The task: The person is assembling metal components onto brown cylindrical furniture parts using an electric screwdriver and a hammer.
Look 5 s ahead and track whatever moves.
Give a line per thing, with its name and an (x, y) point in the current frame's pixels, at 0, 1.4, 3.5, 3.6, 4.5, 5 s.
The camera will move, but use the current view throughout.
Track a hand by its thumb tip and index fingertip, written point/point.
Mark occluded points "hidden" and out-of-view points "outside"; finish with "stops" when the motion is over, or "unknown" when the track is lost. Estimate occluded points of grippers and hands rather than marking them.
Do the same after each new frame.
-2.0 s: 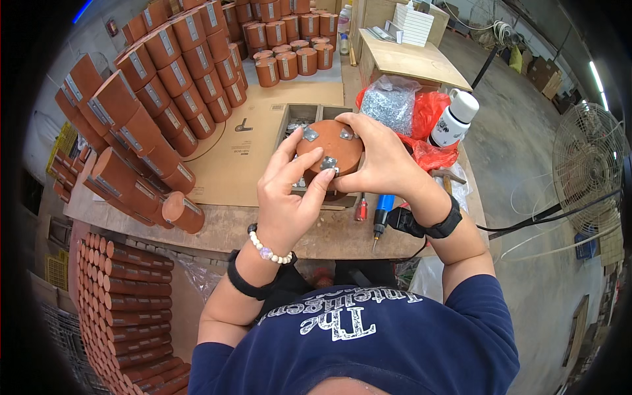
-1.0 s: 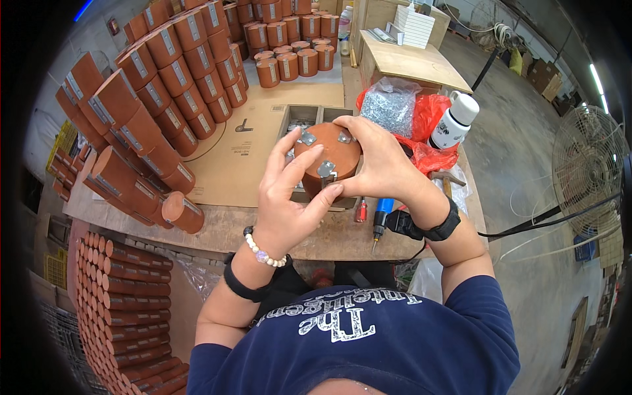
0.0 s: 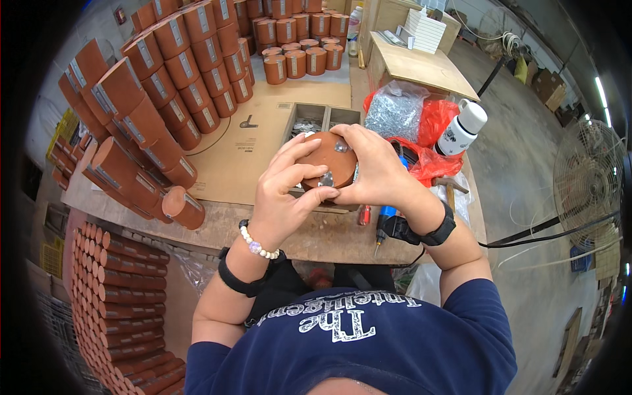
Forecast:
brown cylinder with metal brackets: (327, 162) (345, 95) (304, 73) (304, 73) hidden hidden
brown cylinder with metal brackets: (183, 207) (183, 207) (183, 207) (183, 207) (313, 227) (343, 229)
blue electric screwdriver: (388, 209) (388, 209) (388, 209) (388, 209) (388, 209) (400, 190)
left hand: (329, 191)/(323, 170) (260, 228)/(250, 218) (260, 219)/(246, 207) (236, 212)/(210, 206) (323, 246)/(298, 203) (339, 243)/(317, 192)
right hand: (329, 189)/(336, 132) (347, 90)/(355, 77) (378, 126)/(364, 99) (401, 163)/(384, 132) (393, 197)/(405, 191) (394, 194)/(409, 182)

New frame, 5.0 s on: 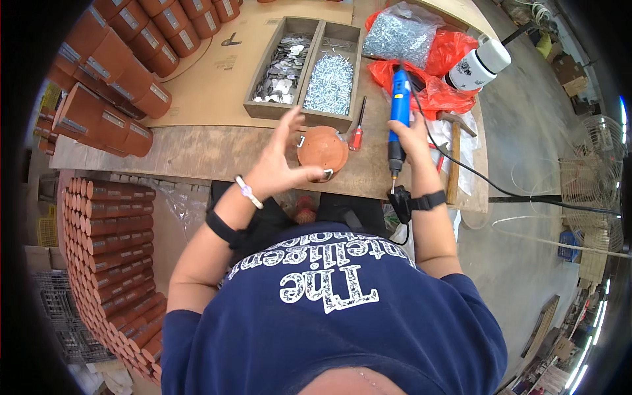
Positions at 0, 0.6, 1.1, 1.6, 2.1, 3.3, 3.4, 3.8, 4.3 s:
blue electric screwdriver: (399, 116) (505, 153) (506, 165) (472, 166) (462, 176) (485, 168) (496, 172) (514, 182) (521, 181)
small silver screw: hidden hidden hidden (329, 157) (328, 162) (352, 163) (348, 161) (365, 160) (366, 157)
left hand: (320, 170)/(297, 109) (326, 100)/(325, 95) (331, 89)/(327, 85) (316, 162)/(324, 152) (320, 166)/(328, 158) (345, 155)/(355, 149) (322, 112)/(326, 97) (283, 100)/(286, 91) (283, 86)/(283, 78)
right hand: (391, 122)/(410, 112) (484, 148)/(489, 112) (495, 156)/(504, 116) (508, 174)/(518, 108) (500, 186)/(514, 111) (494, 188)/(526, 116) (501, 187)/(529, 118) (519, 190)/(540, 134) (520, 190)/(541, 135)

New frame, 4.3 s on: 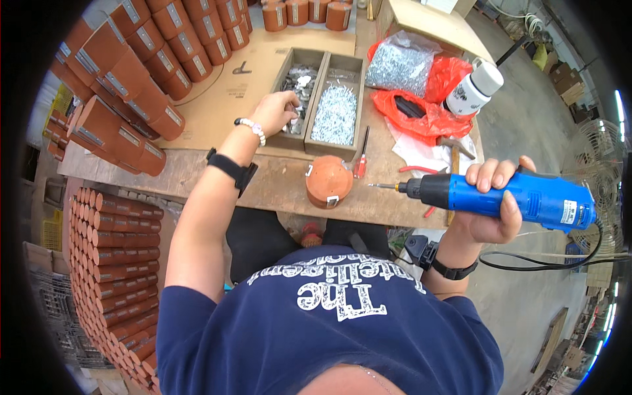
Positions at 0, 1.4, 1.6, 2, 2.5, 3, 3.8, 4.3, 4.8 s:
blue electric screwdriver: (504, 197) (473, 187) (467, 184) (464, 182) (460, 178) (454, 174) (447, 167) (444, 154) (439, 142)
small silver screw: (372, 185) (348, 194) (341, 195) (337, 193) (333, 193) (328, 193) hidden hidden hidden
left hand: (294, 116)/(294, 108) (337, 199)/(334, 185) (335, 202)/(333, 189) stops
right hand: (512, 207)/(530, 154) (486, 192)/(493, 137) (466, 187)/(478, 131) (446, 183)/(464, 128) unknown

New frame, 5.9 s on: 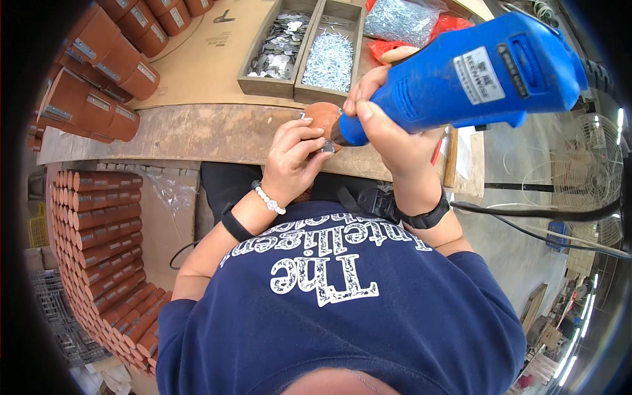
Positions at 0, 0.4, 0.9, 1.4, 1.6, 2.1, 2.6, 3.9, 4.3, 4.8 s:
blue electric screwdriver: (464, 81) (463, 76) (475, 95) (519, 143) (518, 147) (514, 154) (499, 143) (497, 148) (502, 147) (506, 151)
small silver metal plate: (328, 147) (329, 148) (327, 146) (309, 137) (307, 134) (307, 134) hidden hidden (307, 132) (293, 125)
small silver screw: hidden hidden hidden hidden hidden hidden (345, 127) (350, 141) (355, 132) (360, 135)
left hand: (326, 152)/(322, 143) (323, 154)/(323, 142) (334, 151)/(327, 99) (325, 128)/(342, 82) (334, 74)/(334, 64) (330, 70)/(325, 64) (333, 126)/(339, 113) (338, 124)/(343, 115) (329, 144)/(318, 88) (282, 69)/(285, 58)
right hand: (358, 104)/(384, 55) (362, 106)/(384, 50) (364, 114)/(389, 54) (507, 143)/(527, 90) (504, 145)/(525, 92) (507, 150)/(525, 105) (522, 154)/(535, 100) (518, 159)/(532, 96) (515, 157)/(533, 101) (517, 159)/(534, 105)

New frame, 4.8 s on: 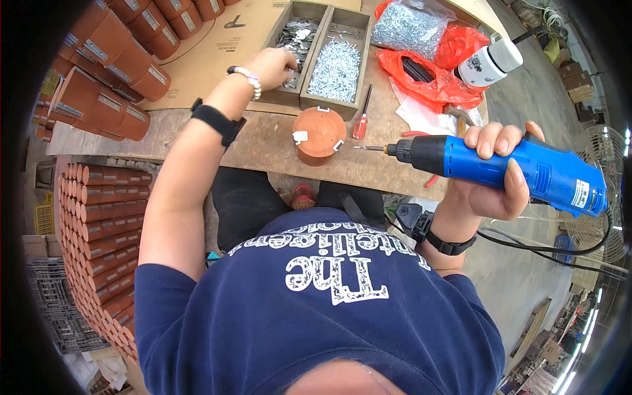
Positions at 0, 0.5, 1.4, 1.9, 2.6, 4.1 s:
brown cylinder with metal brackets: (319, 135) (319, 135) (322, 132) (308, 134) (303, 135) (303, 135)
blue electric screwdriver: (506, 167) (507, 168) (501, 167) (489, 158) (470, 140) (442, 68)
small silver metal plate: hidden hidden (339, 145) (316, 154) (315, 150) (317, 149)
small silver screw: (358, 147) (364, 148) (354, 152) (340, 158) (317, 154) hidden
left hand: (289, 76)/(292, 65) (287, 74)/(284, 70) (344, 155)/(341, 127) (319, 167)/(319, 142) (316, 159)/(311, 142) (314, 156)/(313, 142)
right hand: (517, 175)/(537, 119) (522, 178)/(541, 124) (515, 179)/(529, 119) (499, 168)/(512, 103) (462, 146)/(477, 79) (332, 106)/(352, 48)

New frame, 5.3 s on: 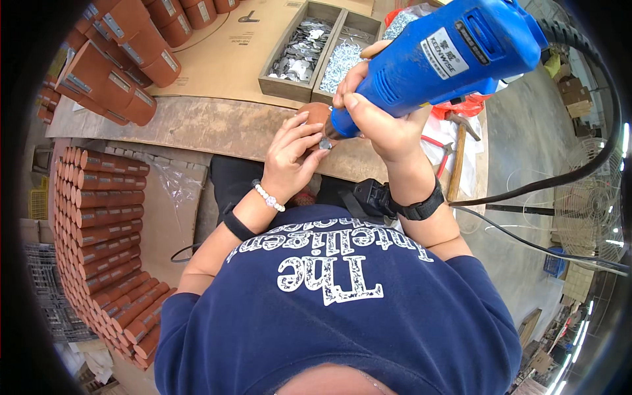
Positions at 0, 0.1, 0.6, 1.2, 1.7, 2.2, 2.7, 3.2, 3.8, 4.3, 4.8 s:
brown cylinder with metal brackets: (316, 127) (316, 127) (316, 127) (330, 126) (334, 125) (334, 125) (334, 125) (334, 125) (334, 125) (329, 124) (326, 125)
blue electric screwdriver: (442, 61) (442, 61) (447, 69) (509, 136) (514, 148) (506, 143) (506, 146) (500, 149) (503, 166) (504, 156) (509, 163)
small silver metal plate: (300, 121) (300, 121) (300, 121) (321, 106) (319, 106) (319, 106) (319, 106) (319, 106) (319, 106) (321, 106) (333, 107)
small silver metal plate: (325, 144) (324, 144) (323, 144) (315, 135) (312, 135) (312, 135) (312, 135) (312, 135) (312, 135) (315, 135) (305, 122)
small silver screw: hidden hidden hidden hidden hidden hidden (353, 120) (350, 133) (359, 162) (359, 137) (372, 138)
left hand: (321, 150)/(320, 138) (321, 150)/(320, 139) (326, 157)/(317, 124) (310, 143)/(336, 84) (341, 87)/(341, 81) (341, 78)/(335, 70) (345, 117)/(354, 104) (342, 133)/(349, 132) (351, 160)/(355, 164) (340, 150)/(317, 95) (313, 147)/(330, 88)
right hand: (346, 96)/(365, 51) (346, 98)/(363, 52) (357, 97)/(374, 46) (498, 136)/(516, 84) (498, 139)/(519, 100) (497, 135)/(515, 95) (518, 147)/(536, 103) (518, 158)/(535, 106) (513, 185)/(530, 110) (520, 167)/(536, 112) (523, 172)/(541, 124)

